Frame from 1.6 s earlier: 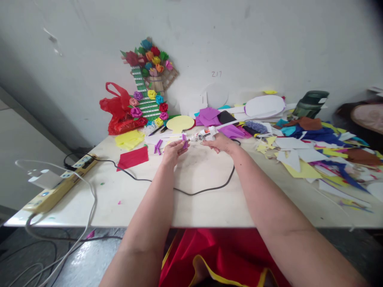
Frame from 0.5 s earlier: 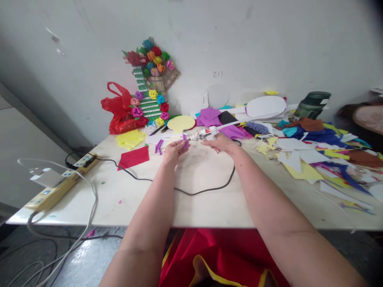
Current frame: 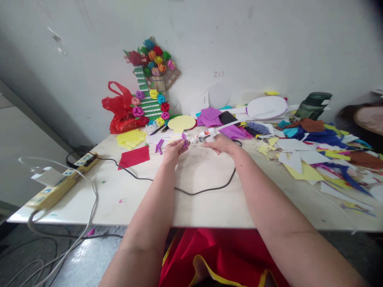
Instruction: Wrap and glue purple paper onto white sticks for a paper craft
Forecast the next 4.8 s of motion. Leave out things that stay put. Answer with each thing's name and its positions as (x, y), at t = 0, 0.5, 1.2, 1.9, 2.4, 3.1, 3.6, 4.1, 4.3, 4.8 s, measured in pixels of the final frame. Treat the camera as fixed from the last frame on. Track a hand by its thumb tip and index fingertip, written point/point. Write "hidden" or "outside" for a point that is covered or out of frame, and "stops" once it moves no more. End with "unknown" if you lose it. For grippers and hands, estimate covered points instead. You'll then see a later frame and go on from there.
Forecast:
white hot glue gun: (206, 135) (205, 136) (212, 136) (204, 143) (203, 150) stops
purple paper piece with white stick: (184, 140) (183, 139) (181, 139) (190, 142) (196, 145) (197, 148) stops
left hand: (185, 141)/(186, 140) (184, 140)/(185, 140) (182, 139)/(182, 139) (189, 143)/(191, 143) (194, 148)/(195, 148) (197, 151)/(197, 150) (198, 152)/(197, 150) (197, 151)/(196, 148) (197, 152)/(197, 147) (193, 145)/(194, 147)
right hand: (202, 146)/(208, 146) (202, 147)/(204, 145) (210, 142)/(212, 137) (207, 140)/(206, 139) (198, 134)/(198, 143) (196, 141)/(200, 147) stops

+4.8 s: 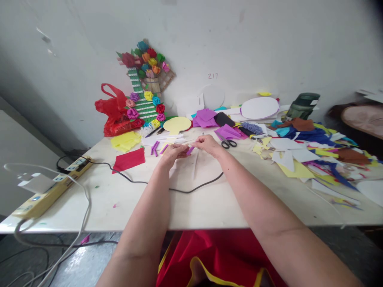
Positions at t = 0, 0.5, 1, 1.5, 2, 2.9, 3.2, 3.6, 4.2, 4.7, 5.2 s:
right hand: (191, 144)/(197, 147) (191, 142)/(194, 145) (192, 143)/(192, 142) (193, 140)/(193, 143) (194, 141)/(196, 142) (193, 143)/(196, 143) (194, 142)/(196, 143) (193, 143)/(196, 144) (193, 140)/(190, 142) (190, 146)/(187, 145) (190, 146)/(188, 145)

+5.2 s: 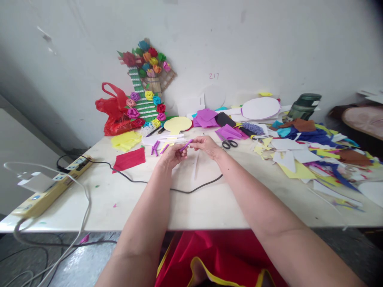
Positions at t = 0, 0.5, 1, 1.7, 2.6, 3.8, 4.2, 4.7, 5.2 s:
left hand: (184, 146)/(186, 147) (184, 146)/(186, 148) (185, 145)/(187, 147) (190, 145)/(188, 149) (180, 138)/(184, 143) (190, 143)/(188, 146) (184, 141)/(185, 144) stops

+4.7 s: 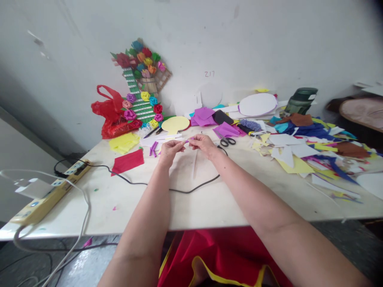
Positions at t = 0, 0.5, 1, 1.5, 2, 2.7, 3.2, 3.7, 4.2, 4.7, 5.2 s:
left hand: (185, 143)/(184, 145) (184, 142)/(184, 141) (186, 143)/(186, 143) (189, 146)/(186, 146) (188, 145)/(186, 146) (188, 146)/(185, 146) (188, 145)/(186, 145) (185, 143)/(185, 145) (187, 143)/(186, 145) (169, 135)/(169, 142) (187, 141)/(185, 153)
right hand: (188, 141)/(190, 142) (188, 141)/(190, 142) (188, 140)/(185, 141) (191, 142)/(187, 140) (195, 136)/(192, 136) (189, 143)/(191, 144) (190, 142)/(193, 144) (190, 143)/(192, 144) (188, 144)/(189, 145) (190, 141)/(191, 143) (188, 145)/(189, 146)

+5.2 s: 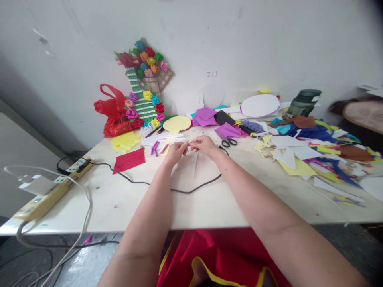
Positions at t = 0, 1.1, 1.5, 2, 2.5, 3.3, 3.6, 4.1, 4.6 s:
left hand: (189, 141)/(187, 153) (189, 143)/(186, 149) (189, 143)/(186, 148) (191, 144)/(190, 148) (190, 144)/(188, 149) (190, 143)/(189, 145) (190, 143)/(188, 147) (179, 137)/(180, 142) (186, 140)/(183, 142)
right hand: (190, 145)/(190, 146) (199, 133)/(199, 138) (198, 133)/(198, 137) (192, 143)/(193, 147) (190, 144)/(193, 147) (189, 142)/(192, 144) stops

